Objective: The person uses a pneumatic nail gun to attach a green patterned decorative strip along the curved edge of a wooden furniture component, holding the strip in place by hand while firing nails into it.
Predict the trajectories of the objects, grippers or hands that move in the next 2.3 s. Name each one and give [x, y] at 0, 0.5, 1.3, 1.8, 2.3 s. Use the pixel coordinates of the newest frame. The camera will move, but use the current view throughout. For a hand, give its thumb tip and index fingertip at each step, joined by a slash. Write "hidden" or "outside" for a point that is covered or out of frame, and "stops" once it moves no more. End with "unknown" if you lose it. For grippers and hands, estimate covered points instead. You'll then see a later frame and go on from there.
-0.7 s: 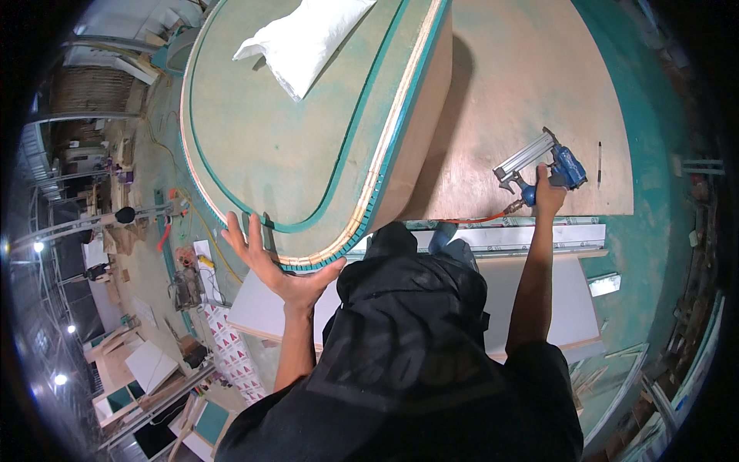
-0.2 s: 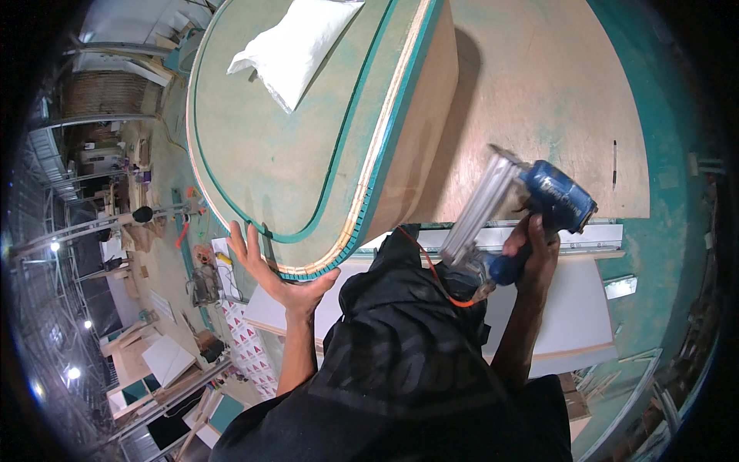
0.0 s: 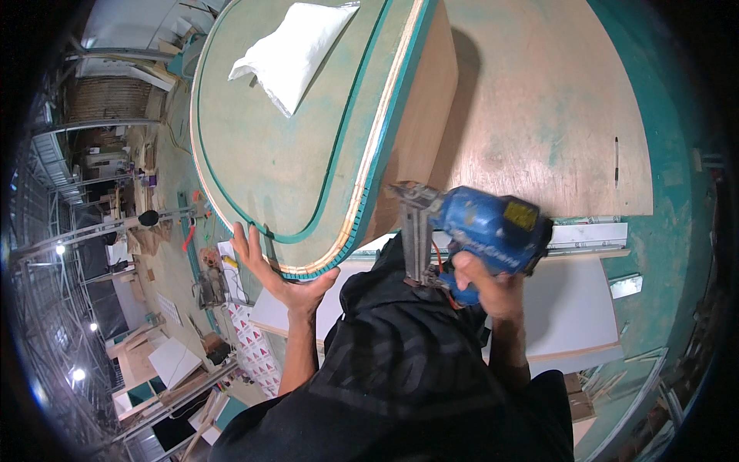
blue pneumatic nail gun: [471, 229] [463, 232] [472, 232] [479, 241] [477, 240]
left hand: [337, 267]/[254, 229] [339, 262]/[253, 226] [343, 264]/[255, 228] [341, 259]/[252, 226] [230, 236]/[228, 219]
right hand: [463, 260]/[462, 248] [443, 252]/[448, 261] [443, 251]/[444, 237] [457, 260]/[458, 250] [457, 254]/[451, 240]

